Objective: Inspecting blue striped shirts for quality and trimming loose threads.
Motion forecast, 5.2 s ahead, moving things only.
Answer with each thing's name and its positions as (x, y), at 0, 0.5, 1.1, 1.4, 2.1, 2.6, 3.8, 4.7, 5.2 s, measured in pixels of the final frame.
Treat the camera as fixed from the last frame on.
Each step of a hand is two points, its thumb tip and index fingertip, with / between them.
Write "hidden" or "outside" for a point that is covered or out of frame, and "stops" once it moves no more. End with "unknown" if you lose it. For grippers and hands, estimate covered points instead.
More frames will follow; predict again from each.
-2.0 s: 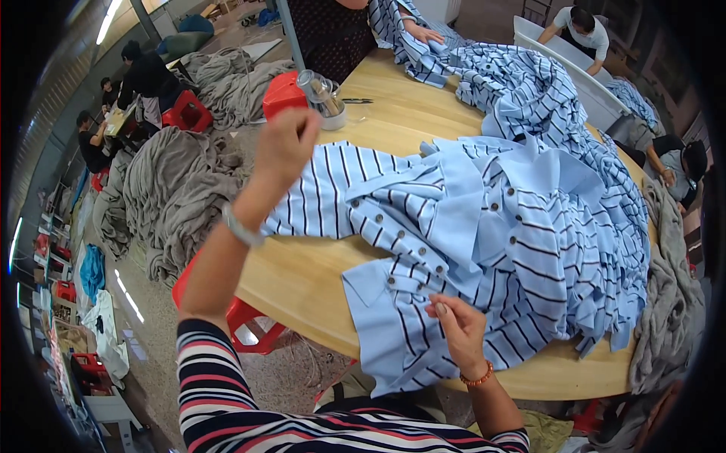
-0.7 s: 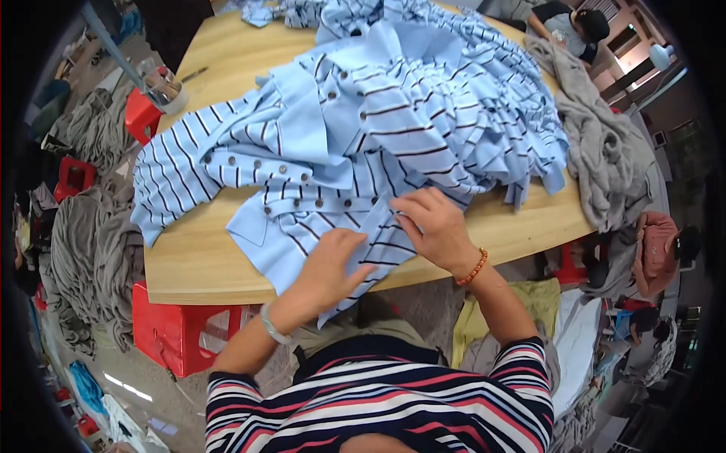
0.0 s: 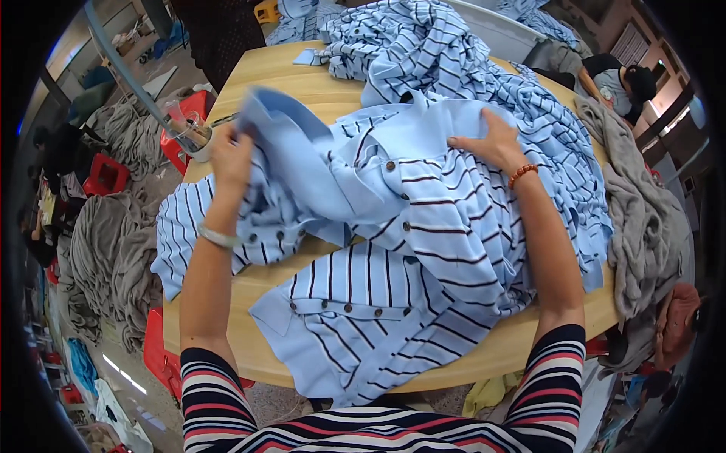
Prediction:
blue striped shirt: (238, 204) (228, 213) (228, 213) (228, 213) (232, 154) (250, 169) stops
bundle of blue striped shirts: (454, 210) (428, 213) (464, 193) (431, 244) (407, 275) (422, 280) (402, 293) (373, 314) (365, 311)
left hand: (247, 133)/(242, 131) (369, 205)/(327, 171) (424, 231)/(420, 172) (326, 293)/(307, 232) (242, 128)/(228, 106) (395, 233)/(391, 196) (300, 338)/(309, 316) (255, 367)/(227, 328) (267, 365)/(265, 339)
right hand: (450, 141)/(490, 109) (432, 145)/(445, 126) (524, 142)/(510, 130) (460, 203)/(450, 183) (461, 329)/(443, 313) (460, 355)/(435, 341) (463, 232)/(473, 209) (509, 245)/(511, 230) (427, 372)/(417, 351)

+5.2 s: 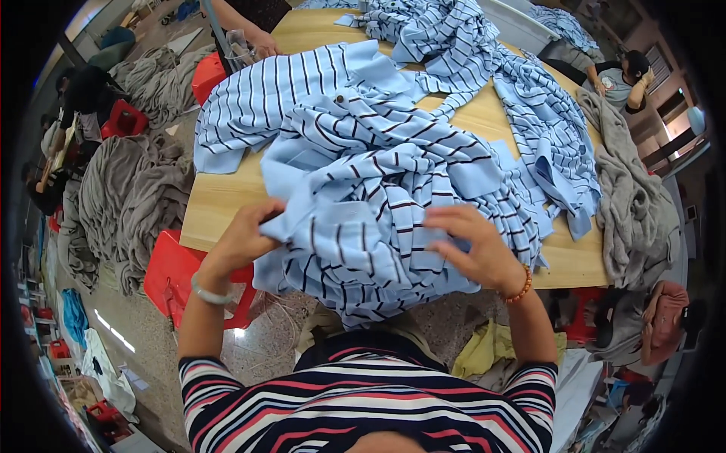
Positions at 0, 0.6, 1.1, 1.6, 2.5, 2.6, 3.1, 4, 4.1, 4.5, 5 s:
bundle of blue striped shirts: (380, 210) (389, 212) (417, 239) stops
blue striped shirt: hidden (384, 160) (443, 166) (415, 222) (423, 216) (419, 221) (413, 214) stops
left hand: (288, 241)/(291, 217) (310, 129)/(309, 95) (288, 210)/(294, 172) (373, 278)/(371, 255) (386, 294)/(398, 277) (401, 288)/(413, 271) (403, 271)/(408, 266) (391, 275)/(395, 270) (391, 274)/(393, 270) (356, 291)/(355, 283) (355, 296)/(366, 282)
right hand: (436, 245)/(429, 218) (423, 136)/(423, 130) (531, 137)/(532, 136) (477, 249)/(476, 241) (425, 291)/(421, 286) (423, 295)/(420, 289) (417, 293)/(413, 277) (427, 278)/(415, 268) (425, 277)/(415, 271) (408, 287)/(411, 277) (391, 308)/(387, 300)

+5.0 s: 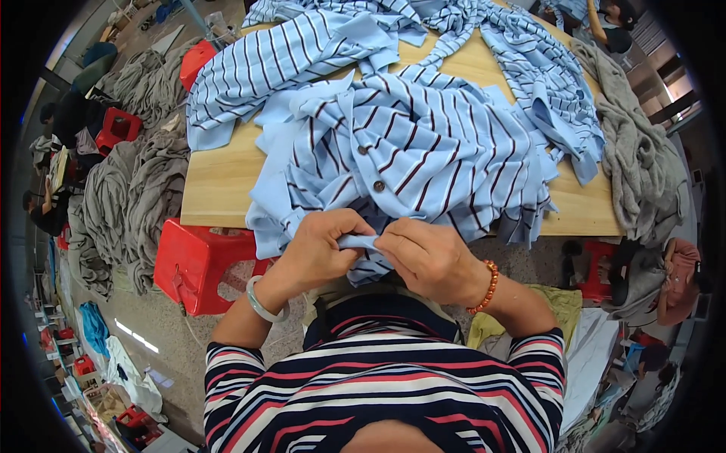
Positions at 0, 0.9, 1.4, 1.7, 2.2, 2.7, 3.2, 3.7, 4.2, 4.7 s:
blue striped shirt: (403, 159) (418, 149) (415, 152) (409, 159) (390, 159) (392, 157) (408, 158) (394, 152) (377, 157) (359, 163)
left hand: (353, 247)/(363, 231) (363, 220)/(367, 216) (359, 232)/(365, 224) (357, 229)/(365, 220) (334, 249)/(334, 244) (335, 254)/(339, 237) (344, 214)/(343, 211) (344, 244)/(345, 232) (342, 234)/(341, 227) (317, 250)/(317, 245)
right hand: (390, 253)/(383, 243) (384, 242)/(378, 220) (388, 239)/(378, 222) (394, 240)/(383, 228) (358, 247)/(343, 227) (351, 262)/(341, 256) (362, 259)/(358, 250) (366, 248)/(356, 223) (381, 238)/(361, 223) (368, 232)/(367, 226)

